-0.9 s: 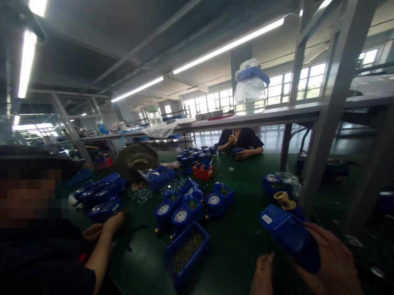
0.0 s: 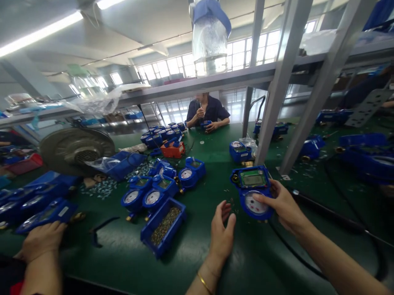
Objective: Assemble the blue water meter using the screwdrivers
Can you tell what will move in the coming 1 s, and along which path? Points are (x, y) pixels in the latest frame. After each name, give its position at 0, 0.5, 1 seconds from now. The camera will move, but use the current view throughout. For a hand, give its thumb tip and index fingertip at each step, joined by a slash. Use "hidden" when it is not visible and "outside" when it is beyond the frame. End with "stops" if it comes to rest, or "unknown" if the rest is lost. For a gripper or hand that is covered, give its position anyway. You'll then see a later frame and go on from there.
blue water meter with exposed circuit board: (254, 193) (247, 217) (251, 217)
left hand: (234, 213)/(227, 202) (235, 211)/(239, 213) unknown
right hand: (253, 195)/(261, 181) (245, 212)/(254, 199) (248, 218)/(262, 200)

